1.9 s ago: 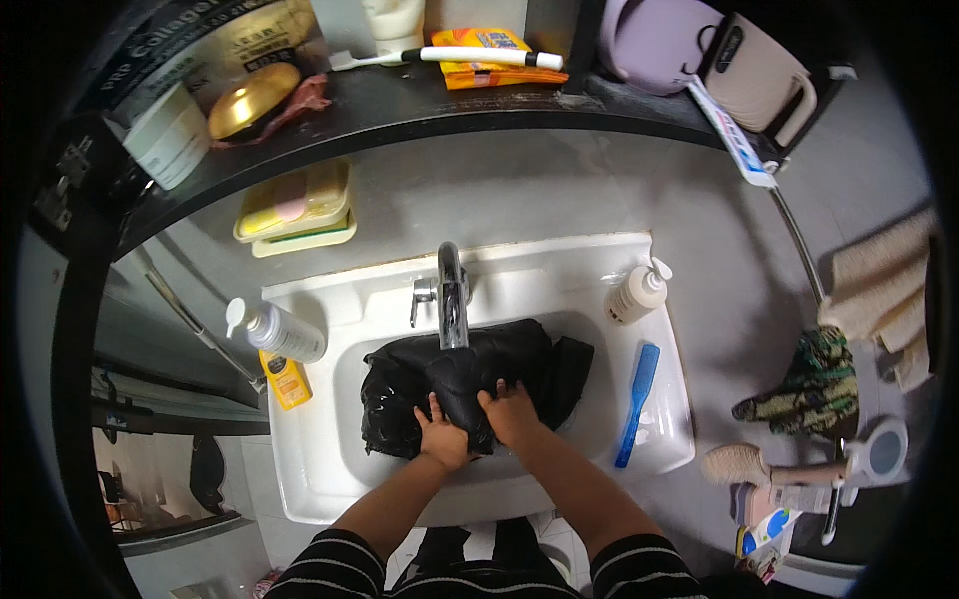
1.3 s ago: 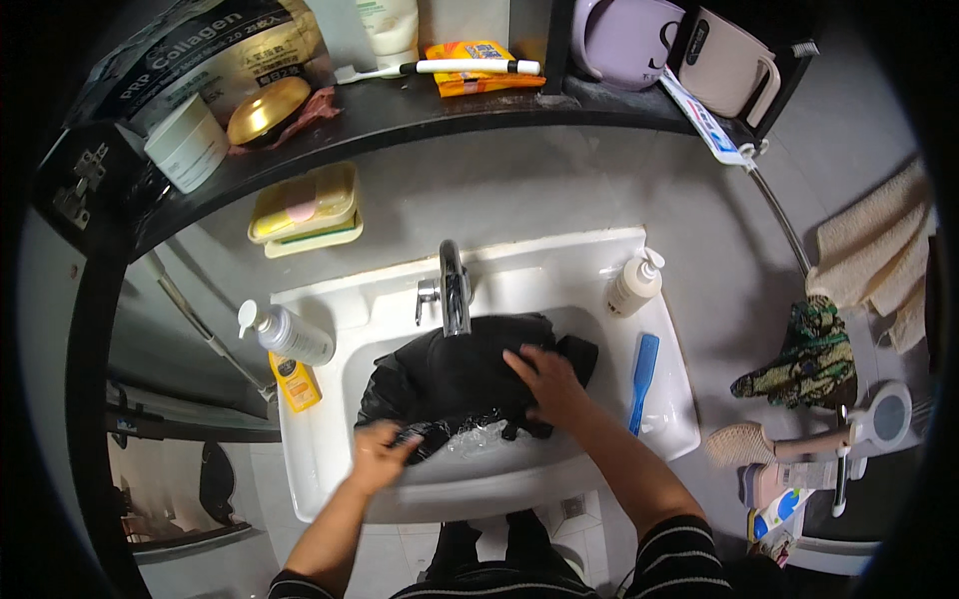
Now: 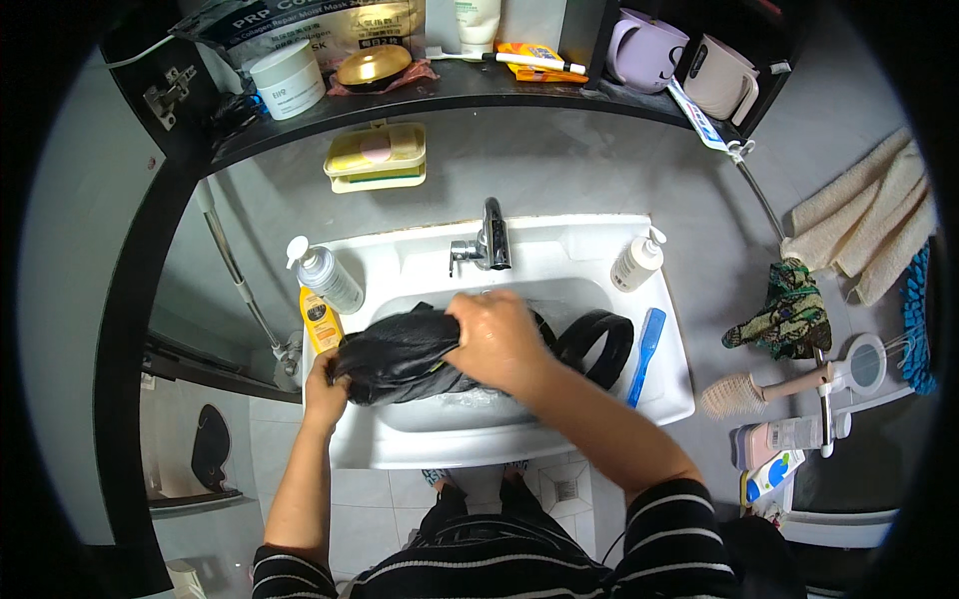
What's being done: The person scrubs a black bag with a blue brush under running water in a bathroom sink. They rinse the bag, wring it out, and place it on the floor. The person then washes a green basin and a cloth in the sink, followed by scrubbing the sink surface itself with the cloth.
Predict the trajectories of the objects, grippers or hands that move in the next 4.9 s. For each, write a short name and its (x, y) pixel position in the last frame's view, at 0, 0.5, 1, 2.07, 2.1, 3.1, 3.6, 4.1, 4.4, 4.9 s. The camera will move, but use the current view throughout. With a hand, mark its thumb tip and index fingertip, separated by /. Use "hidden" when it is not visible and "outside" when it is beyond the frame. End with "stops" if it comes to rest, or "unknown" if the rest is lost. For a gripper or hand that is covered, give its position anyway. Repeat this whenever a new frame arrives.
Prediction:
black backpack: (420, 356) (480, 350) (496, 357) (436, 385) (436, 382) (447, 391) (445, 401) (457, 399) (457, 396) (476, 372)
blue scrub brush: (646, 353) (646, 353) (646, 353) (572, 324) (562, 327) (528, 377) (531, 342) (495, 368) (547, 354) (660, 342)
left hand: (349, 373)/(337, 338) (466, 361)/(447, 332) (493, 362)/(473, 358) (321, 417)/(317, 410) (326, 414)/(321, 401) (369, 440)/(369, 416) (370, 456)/(373, 444) (375, 452)/(378, 444) (375, 446)/(377, 435) (383, 400)/(379, 380)
right hand: (461, 341)/(470, 322) (531, 361)/(566, 314) (529, 358)/(554, 314) (578, 359)/(577, 336) (566, 361)/(564, 343) (545, 389)/(537, 376) (533, 369)/(527, 357) (526, 378)/(518, 366) (560, 374)/(553, 363) (654, 367)/(661, 349)

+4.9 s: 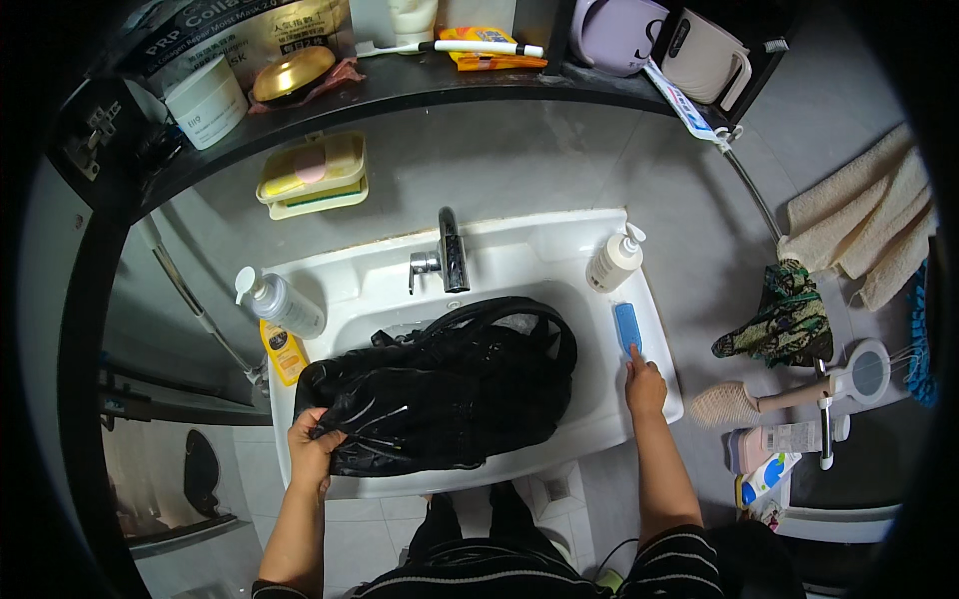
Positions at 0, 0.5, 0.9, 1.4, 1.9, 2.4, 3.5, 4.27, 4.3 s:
black backpack: (435, 398) (376, 409) (434, 373) (449, 385) (449, 379) (454, 386) (470, 376) (569, 503) (578, 512)
left hand: (342, 437)/(335, 418) (232, 460)/(210, 436) (328, 436)/(301, 405) (382, 386)/(379, 384) (400, 366)/(376, 348) (447, 376)/(425, 344) (373, 404)/(383, 415) (374, 451)/(416, 441) (388, 465)/(429, 453)
right hand: (626, 368)/(633, 348) (517, 405)/(520, 364) (537, 369)/(543, 328) (469, 386)/(494, 327) (484, 357)/(497, 318) (473, 374)/(497, 325) (443, 437)/(440, 435) (679, 434)/(714, 424) (694, 443)/(729, 434)

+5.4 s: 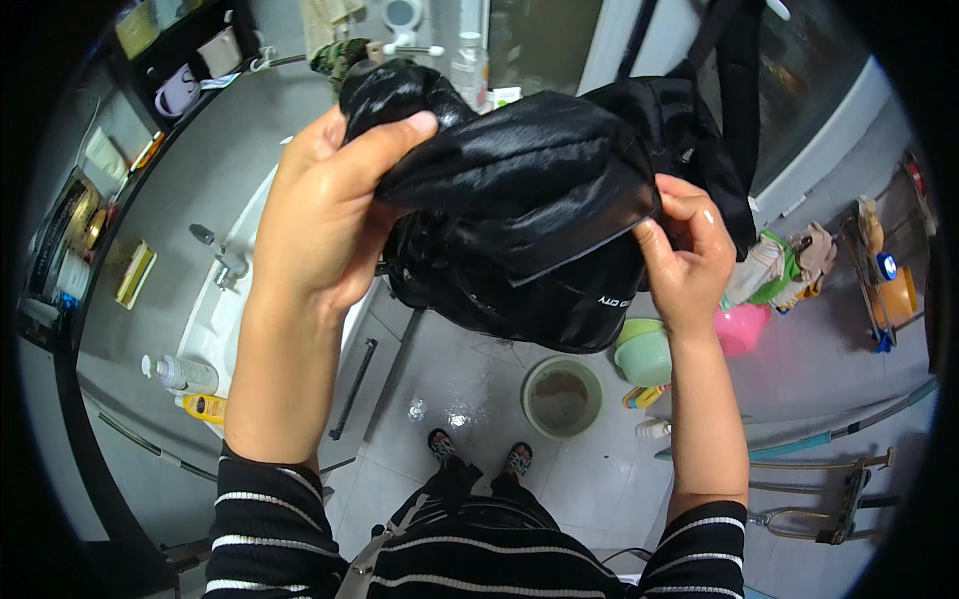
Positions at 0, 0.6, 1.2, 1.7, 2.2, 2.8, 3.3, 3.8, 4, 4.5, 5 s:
black backpack: (517, 217) (468, 306) (474, 377) (470, 380) (479, 375) (497, 371) (508, 328) (475, 303) (487, 302) (470, 299) (449, 309)
left hand: (419, 116)/(433, 105) (444, 294)/(441, 283) (469, 350)/(465, 338) (471, 358)/(480, 344) (489, 347)/(511, 340) (524, 329)/(553, 327) (529, 262)/(554, 256) (454, 331)/(403, 278) (442, 305)/(392, 247) (451, 274)/(423, 277) (468, 258)/(456, 264)
right hand: (631, 214)/(654, 203) (550, 317)/(555, 302) (541, 409)/(547, 391) (519, 380)/(523, 372) (523, 389)/(526, 388) (510, 368)/(534, 354) (570, 319)/(560, 334) (525, 242)/(527, 258) (514, 240)/(520, 247) (526, 261)/(532, 248) (520, 388)/(519, 330)

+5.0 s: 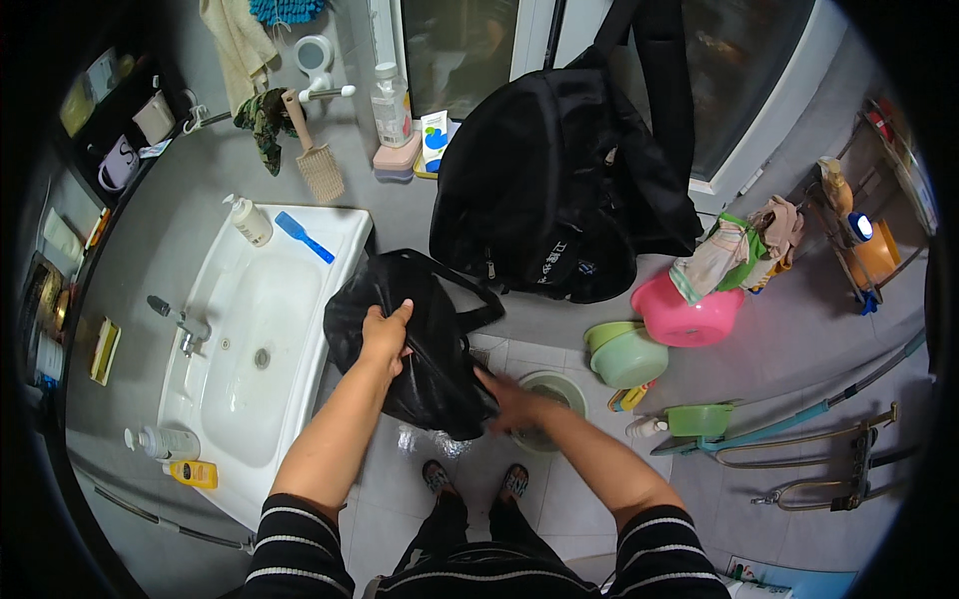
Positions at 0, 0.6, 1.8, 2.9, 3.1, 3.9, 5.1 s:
black backpack: (417, 344) (456, 297) (493, 150) (532, 155) stops
pale green plastic basin: (550, 410) (550, 410) (550, 410) (550, 410) (550, 410) (550, 410) (541, 448)
left hand: (414, 299)/(405, 305) (382, 166)/(386, 179) (386, 11)/(396, 43) (459, 106)/(409, 54) (504, 319)/(495, 259) (458, 473)/(446, 450) (481, 501)/(474, 493)
right hand: (491, 421)/(481, 362) (683, 256)/(689, 238) outside outside (688, 290)/(719, 266) (541, 462)/(541, 465) (550, 502)/(549, 501)

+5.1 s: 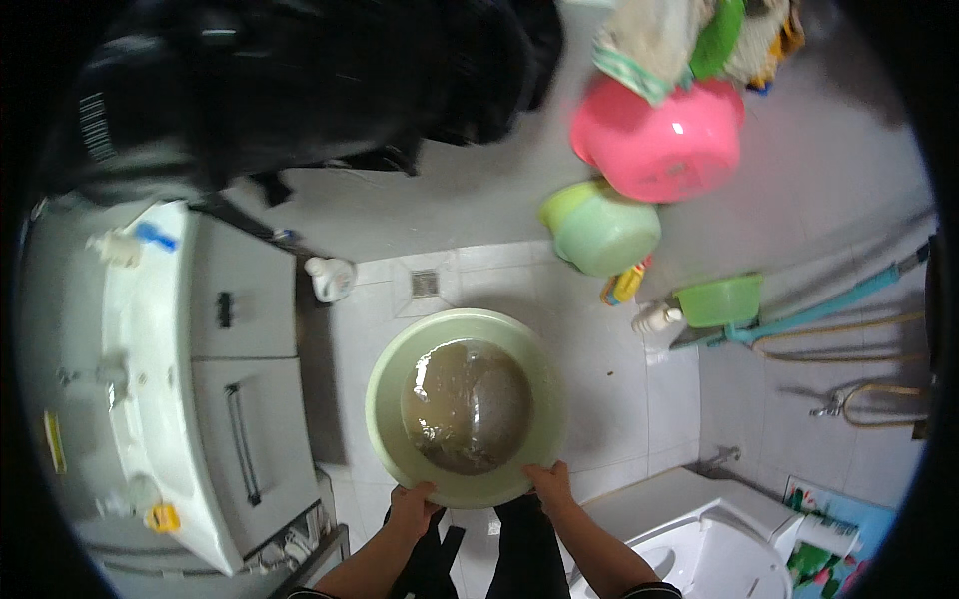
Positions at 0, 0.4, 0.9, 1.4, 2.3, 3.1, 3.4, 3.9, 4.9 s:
pale green plastic basin: (466, 407) (276, 504) (93, 468) (81, 403) (68, 317) (68, 331) (73, 321) (90, 308) (109, 374)
left hand: (430, 483)/(425, 470) (330, 550)/(340, 538) (179, 522)/(184, 519) (141, 455)/(152, 439) (164, 396)/(183, 396) (201, 380)/(205, 381) (196, 377)/(202, 379) (172, 407)/(174, 408) (129, 414)/(130, 420)
right hand: (526, 465)/(529, 460) (461, 519)/(464, 508) (136, 432)/(172, 442) (61, 331)/(71, 338) (44, 294)/(50, 283) (56, 315)/(40, 293) (62, 318)/(47, 291) (68, 280)/(68, 249) (109, 306)/(115, 304)

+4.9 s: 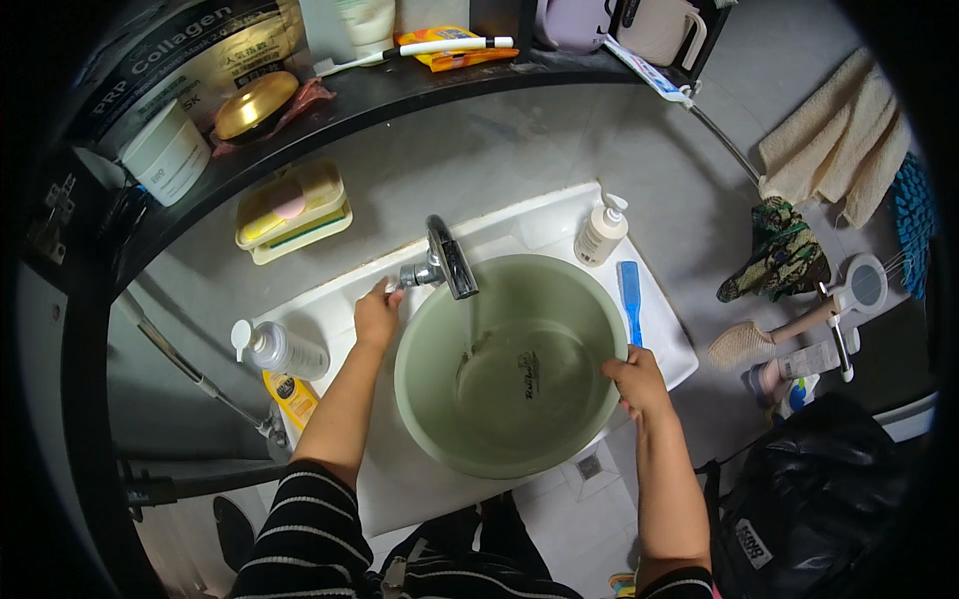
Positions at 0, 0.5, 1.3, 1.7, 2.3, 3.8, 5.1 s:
pale green plastic basin: (511, 367) (542, 363) (505, 386) (514, 384) (486, 374) (549, 388) (538, 347)
left hand: (404, 295)/(387, 283) (442, 397)/(442, 366) (418, 436)/(415, 403) (423, 417)/(413, 374) (411, 409)/(392, 359) (458, 411)/(470, 396) (486, 360)/(482, 353)
right hand: (605, 366)/(602, 363) (637, 387)/(630, 372) (443, 417)/(430, 380) (482, 449)/(452, 429) (412, 426)/(406, 422) (591, 380)/(594, 334) (572, 385)/(582, 362)

